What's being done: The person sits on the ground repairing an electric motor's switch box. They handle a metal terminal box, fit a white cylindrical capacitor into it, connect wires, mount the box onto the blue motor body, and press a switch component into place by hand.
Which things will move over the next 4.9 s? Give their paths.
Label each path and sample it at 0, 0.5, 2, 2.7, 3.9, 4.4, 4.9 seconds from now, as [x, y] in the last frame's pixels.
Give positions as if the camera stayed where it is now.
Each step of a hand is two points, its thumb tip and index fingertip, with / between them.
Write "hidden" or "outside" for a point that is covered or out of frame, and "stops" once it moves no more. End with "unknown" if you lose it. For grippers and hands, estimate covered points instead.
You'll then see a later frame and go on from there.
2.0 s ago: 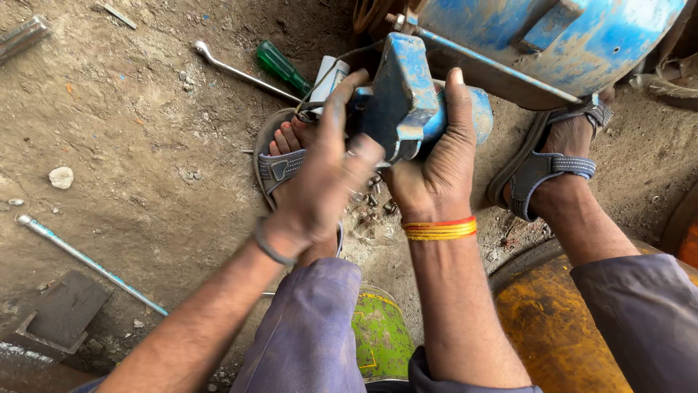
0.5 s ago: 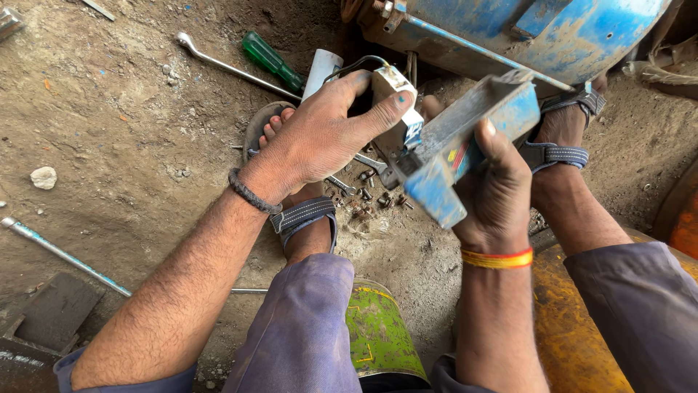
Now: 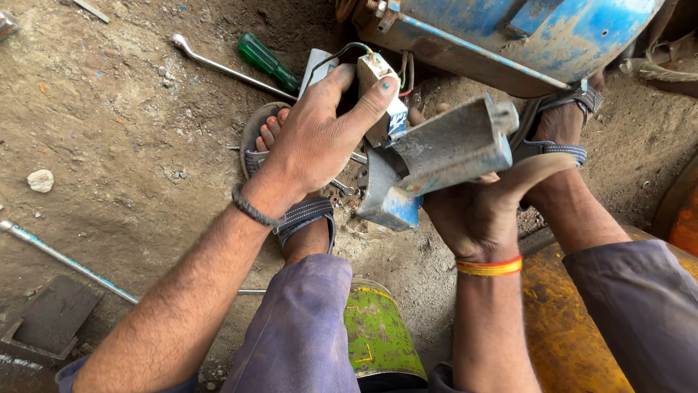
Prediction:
blue metal terminal box: [436, 158] [395, 213] [486, 119] [476, 134] [436, 159] [434, 149] [428, 141]
white circuit breaker switch with wires: [382, 98] [398, 101] [384, 119] [337, 132] [423, 155] [427, 162] [399, 166]
white cylindrical capacitor: [318, 71] [325, 69] [326, 73] [330, 72] [351, 71] [354, 80] [353, 84]
left hand: [388, 83]/[385, 85] [395, 95]/[399, 91] [422, 123]/[385, 107] [309, 135]/[321, 97] [393, 169]/[389, 123] [399, 174]/[388, 139] [371, 175]/[366, 143]
right hand: [534, 165]/[453, 131] [413, 177]/[383, 169] [504, 152]/[466, 127] [512, 160]/[480, 153] [484, 149]/[409, 131] [469, 145]/[393, 134] [464, 139]/[410, 123]

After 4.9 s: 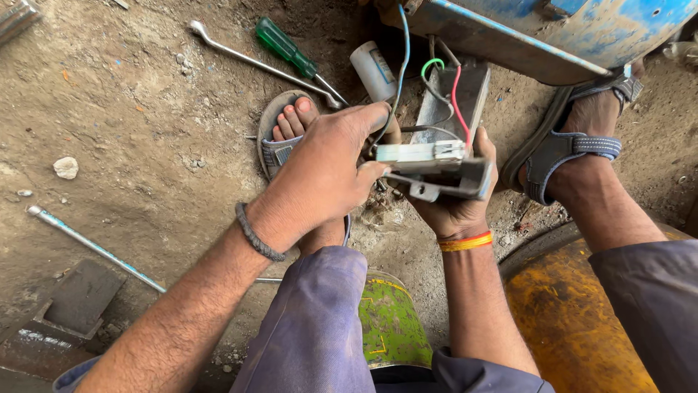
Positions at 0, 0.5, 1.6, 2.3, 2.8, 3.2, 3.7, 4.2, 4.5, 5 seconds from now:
blue metal terminal box: [449, 131] [453, 135] [451, 135] [428, 142] [453, 135] [452, 135] [466, 145] [499, 108] [504, 87] [501, 88]
white circuit breaker switch with wires: [420, 157] [425, 158] [424, 160] [425, 164] [442, 154] [441, 154] [450, 131] [445, 136] [441, 140] [475, 129]
left hand: [390, 165]/[386, 133] [409, 167]/[404, 144] [412, 175]/[412, 142] [401, 178]/[407, 157] [421, 166]/[422, 140] [425, 154]/[429, 137] [455, 218]/[435, 118] [460, 158]/[435, 87] [431, 68]/[429, 77] [406, 63]/[427, 50]
right hand: [489, 129]/[430, 112] [488, 135]/[431, 114] [482, 125]/[422, 120] [464, 128]/[403, 135] [485, 115]/[436, 113] [482, 114]/[438, 113] [487, 143]/[458, 123] [515, 134]/[490, 94] [505, 92]/[474, 65] [539, 72]/[495, 40]

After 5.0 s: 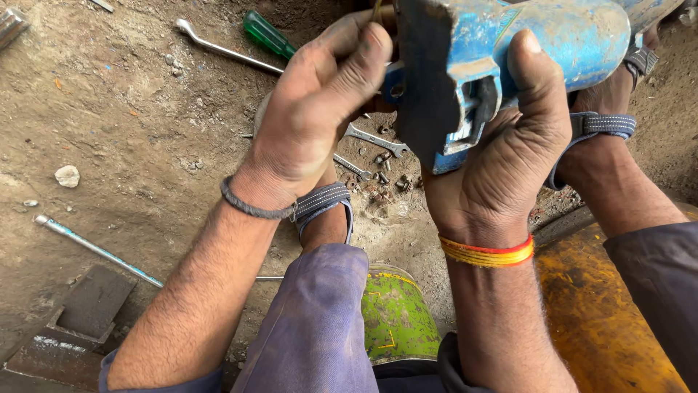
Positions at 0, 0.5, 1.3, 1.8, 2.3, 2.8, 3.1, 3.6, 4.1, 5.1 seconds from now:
blue metal terminal box: [496, 66] [489, 70] [477, 70] [477, 68] [470, 67] [453, 67] [448, 65] [446, 67] [466, 59] [476, 90]
white circuit breaker switch with wires: [469, 112] [442, 120] [442, 117] [438, 119] hidden hidden hidden [445, 128] [418, 128] [422, 144]
left hand: [388, 45]/[414, 30] [367, 31]/[404, 43] [362, 41]/[388, 39] [363, 41]/[387, 30] [367, 59]/[381, 32] [359, 65]/[368, 36] [356, 65]/[366, 38] [358, 71]/[368, 46] [391, 53]/[399, 54] [426, 75]/[410, 69]
right hand: [535, 45]/[487, 13] [511, 56]/[476, 34] [500, 54]/[456, 35] [501, 54]/[467, 26] [508, 51]/[458, 20] [505, 50]/[448, 18] [505, 43]/[443, 16] [499, 54]/[439, 28] [462, 55]/[424, 45] [456, 107]/[419, 102]

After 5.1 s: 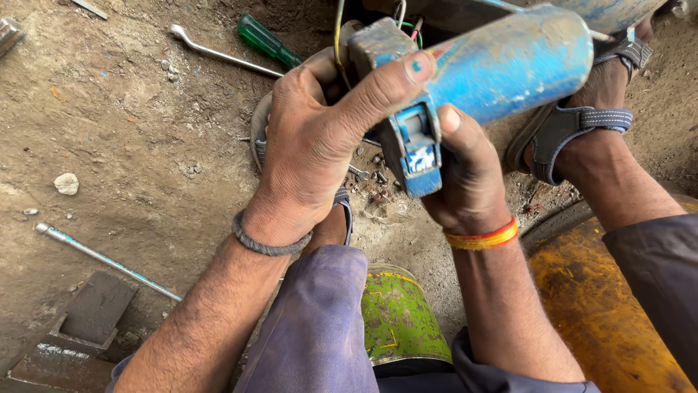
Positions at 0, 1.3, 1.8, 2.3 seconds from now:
blue metal terminal box: [469, 87] [476, 74] [473, 76] [479, 58]
white circuit breaker switch with wires: [418, 142] [408, 121] [415, 141] [419, 109]
left hand: [418, 74]/[403, 68] [425, 152]/[376, 6] [412, 123]/[385, 49] [444, 150]/[417, 97]
right hand: [450, 105]/[414, 101] [443, 105]/[432, 71] [445, 105]/[426, 88] [454, 69]/[421, 58]

